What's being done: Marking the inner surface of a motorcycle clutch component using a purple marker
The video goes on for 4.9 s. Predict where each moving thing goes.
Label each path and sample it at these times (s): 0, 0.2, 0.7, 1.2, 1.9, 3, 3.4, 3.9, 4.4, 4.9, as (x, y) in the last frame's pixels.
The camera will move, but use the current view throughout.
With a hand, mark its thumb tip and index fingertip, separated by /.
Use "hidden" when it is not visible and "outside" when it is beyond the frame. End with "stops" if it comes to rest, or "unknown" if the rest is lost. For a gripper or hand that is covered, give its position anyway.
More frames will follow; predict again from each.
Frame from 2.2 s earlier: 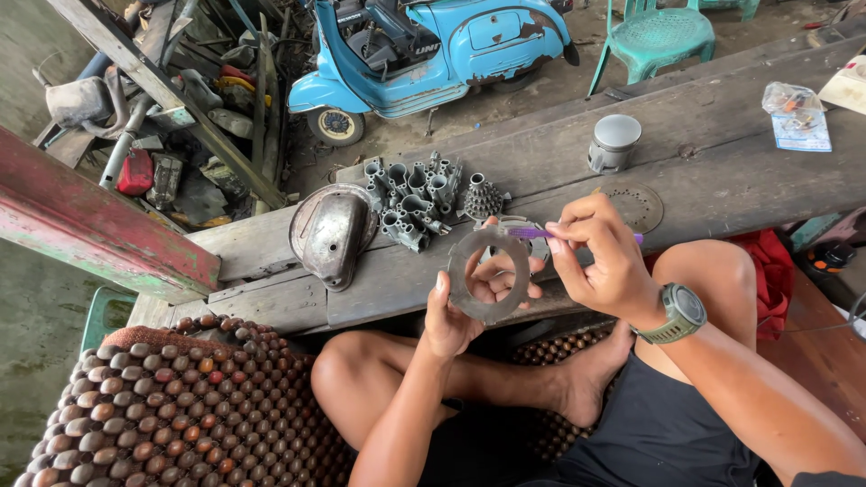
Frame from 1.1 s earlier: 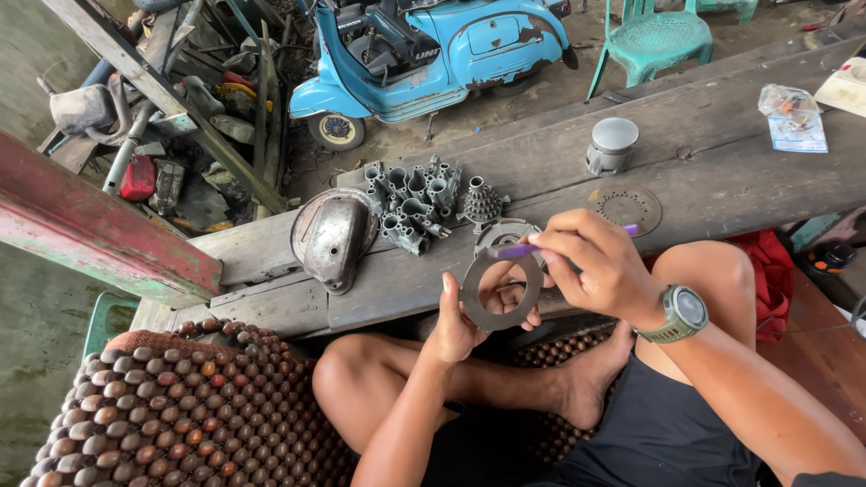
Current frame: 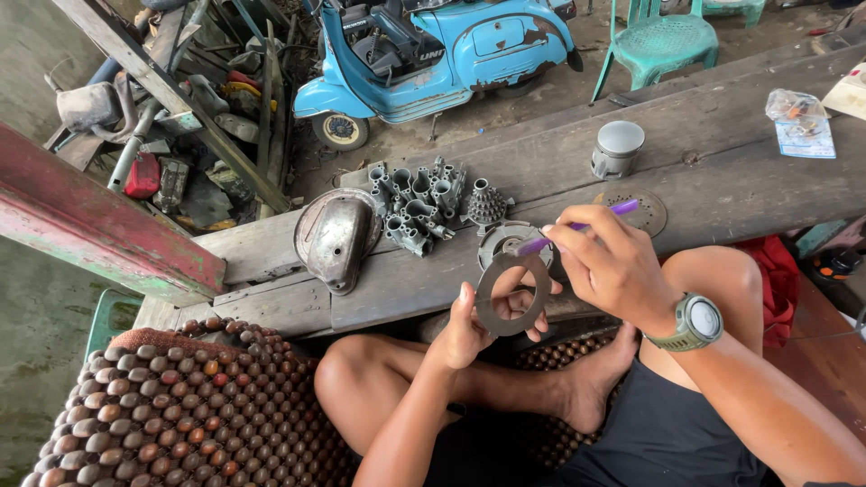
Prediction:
flat metal clutch ring: (513, 294) (517, 296) (513, 295) (524, 295) (521, 305) (521, 307) (521, 304) (524, 311) (523, 305) (523, 302)
purple marker-like tool: (578, 229) (567, 237) (574, 229) (556, 242) (555, 241) (545, 247) (548, 248) (572, 222) (559, 240) (569, 229)
left hand: (461, 288)/(533, 254) (467, 293)/(533, 260) (466, 293)/(531, 256) (484, 301)/(530, 244) (464, 290)/(554, 290) (458, 287)/(542, 320) (459, 278)/(547, 293) (479, 269)/(564, 286) (465, 272)/(559, 293) (484, 295)/(543, 268)
right hand: (563, 238)/(550, 233) (550, 252)/(536, 241) (557, 245)/(541, 232) (536, 274)/(522, 261) (525, 289)/(518, 267) (514, 298)/(513, 284) (516, 301)/(514, 283) (536, 268)/(536, 251) (523, 292)/(521, 273) (536, 271)/(533, 255)

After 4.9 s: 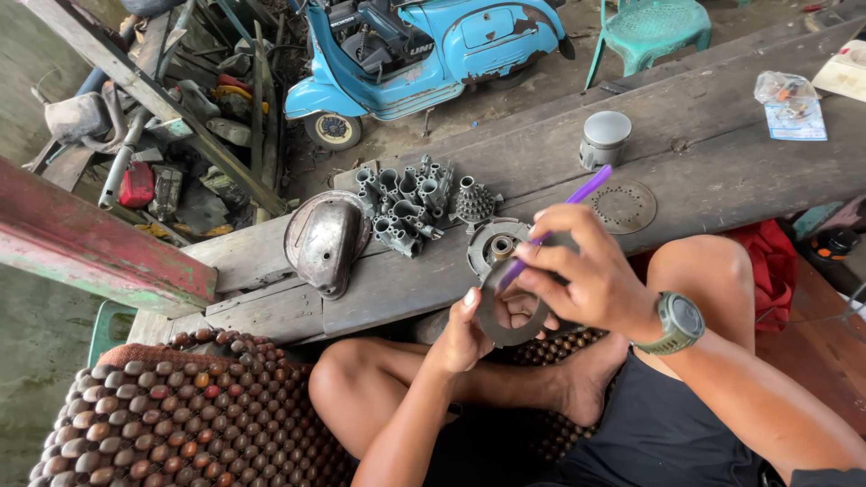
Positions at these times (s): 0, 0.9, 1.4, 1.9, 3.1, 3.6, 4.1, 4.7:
flat metal clutch ring: (514, 302) (525, 305) (522, 304) (520, 304) (511, 304) (512, 305) (501, 305) (493, 300)
purple marker-like tool: (555, 227) (549, 239) (554, 229) (549, 238) (562, 234) (560, 239) (559, 242) (555, 247)
left hand: (474, 296)/(534, 266) (497, 325)/(515, 241) (495, 324)/(511, 243) (488, 315)/(508, 242) (476, 320)/(489, 253) (498, 355)/(506, 243) (479, 361)/(496, 241) (458, 349)/(484, 237)
right hand: (523, 272)/(520, 256) (528, 284)/(511, 260) (536, 266)/(517, 241) (530, 283)/(506, 270) (542, 264)/(523, 245) stops

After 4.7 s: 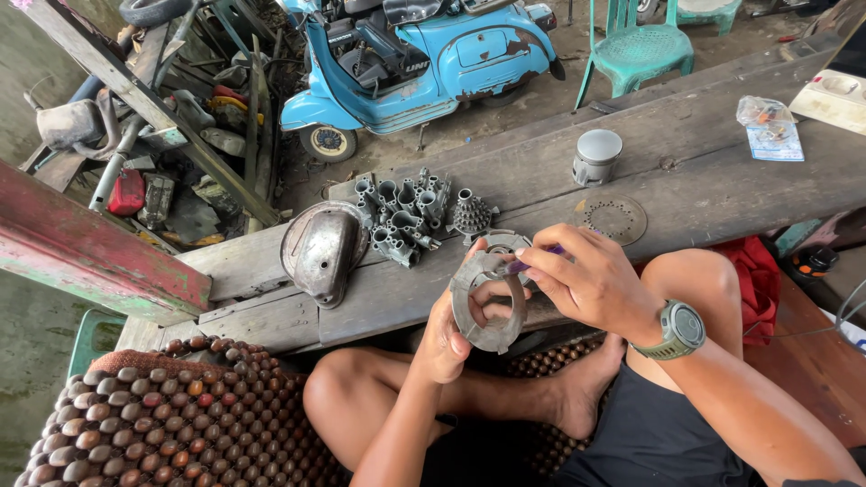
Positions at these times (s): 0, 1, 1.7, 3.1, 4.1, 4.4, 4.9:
flat metal clutch ring: (489, 303) (468, 292) (463, 289) stops
purple marker-like tool: (548, 253) (544, 265) (538, 265) (538, 274) (536, 271) (539, 262) (526, 279)
left hand: (455, 350)/(480, 243) (431, 330)/(458, 236) (434, 328)/(446, 232) (422, 331)/(443, 231) (410, 328)/(448, 231) (409, 324)/(449, 231) (420, 320)/(453, 234)
right hand: (532, 269)/(512, 252) (525, 277)/(510, 266) (523, 278)/(510, 269) (514, 302)/(497, 293) (518, 301)/(494, 300) (527, 286)/(492, 289) (522, 307)/(486, 312)

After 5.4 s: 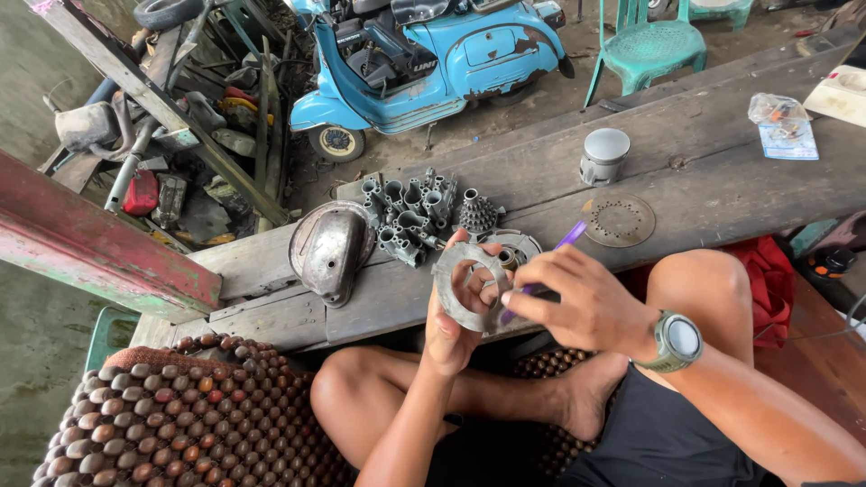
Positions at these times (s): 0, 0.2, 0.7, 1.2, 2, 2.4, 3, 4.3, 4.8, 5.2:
flat metal clutch ring: (472, 287) (473, 284) (484, 283) (481, 281) (484, 284) (485, 285) (486, 286) (504, 296) (509, 303) (518, 304)
left hand: (438, 326)/(461, 234) (441, 320)/(458, 230) (452, 312)/(465, 232) (449, 308)/(456, 229) (457, 321)/(461, 232) (473, 329)/(462, 234) (463, 330)/(466, 230) (458, 332)/(513, 269) (470, 334)/(515, 261) (475, 340)/(516, 259)
right hand: (533, 296)/(498, 303) (531, 301)/(502, 302) (520, 312)/(495, 309) (528, 296)/(507, 293) (523, 312)/(502, 310) (524, 302)/(507, 293) (522, 305)/(502, 292) (531, 321)/(502, 301) (523, 306)/(502, 296) (520, 313)/(500, 300)

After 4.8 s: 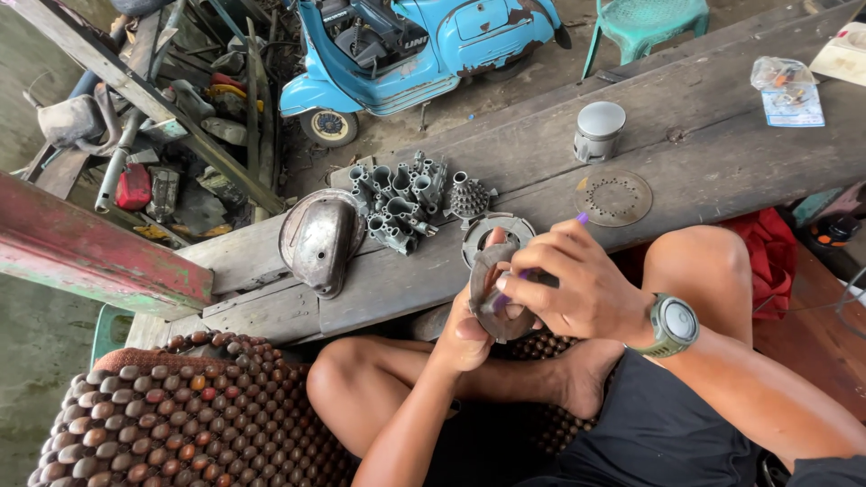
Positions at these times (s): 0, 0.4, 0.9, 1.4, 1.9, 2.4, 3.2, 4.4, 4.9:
flat metal clutch ring: (501, 292) (510, 293) (509, 292) (514, 294) (512, 292) (520, 291) (516, 298) (502, 298) (511, 301)
purple marker-like tool: (540, 262) (538, 269) (542, 261) (537, 276) (539, 269) (538, 278) (539, 279) (531, 284) (533, 276)
left hand: (461, 327)/(507, 248) (466, 334)/(507, 245) (474, 336)/(508, 239) (494, 340)/(518, 249) (505, 349)/(507, 240) (505, 345)/(508, 238) stops
right hand: (514, 296)/(491, 287) (512, 303)/(490, 291) (523, 285)/(499, 276) (519, 300)/(495, 289) (525, 293)/(503, 276) (531, 285)/(515, 266) (526, 282)/(524, 264) (522, 292)/(526, 276) (530, 285)/(538, 274)

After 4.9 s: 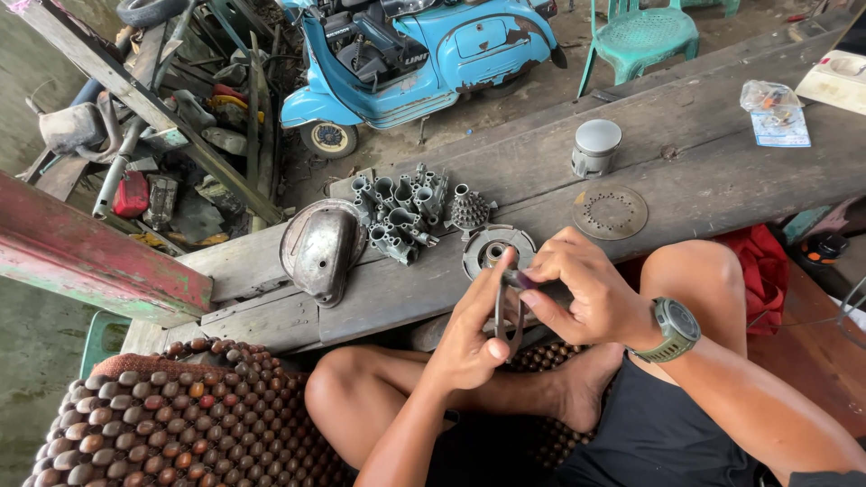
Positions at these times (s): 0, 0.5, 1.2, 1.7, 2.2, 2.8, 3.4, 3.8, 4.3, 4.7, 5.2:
flat metal clutch ring: (509, 308) (509, 309) (501, 314) (495, 310) (493, 311) (485, 309) (482, 305) (483, 303) (470, 302) stops
purple marker-like tool: (530, 284) (529, 280) (548, 270) (536, 252) (544, 240) (548, 236) (554, 223) (545, 224) (555, 215) (548, 220) (546, 220)
left hand: (498, 350)/(508, 251) (496, 346)/(510, 246) (484, 340)/(509, 249) (467, 333)/(502, 255) (466, 337)/(498, 260) (450, 328)/(500, 268) (445, 325)/(499, 262) (443, 322)/(500, 258) (429, 311)/(497, 279) (423, 308)/(491, 260) (419, 306)/(483, 271)
right hand: (527, 293)/(535, 282) (525, 288)/(533, 276) (525, 273)/(523, 256) (516, 285)/(504, 274) (523, 274)/(500, 271) (529, 267)/(516, 260) (531, 268)/(517, 260) (518, 294)/(502, 275) (525, 275)/(508, 257) (519, 286)/(507, 267) (520, 289)/(507, 268)

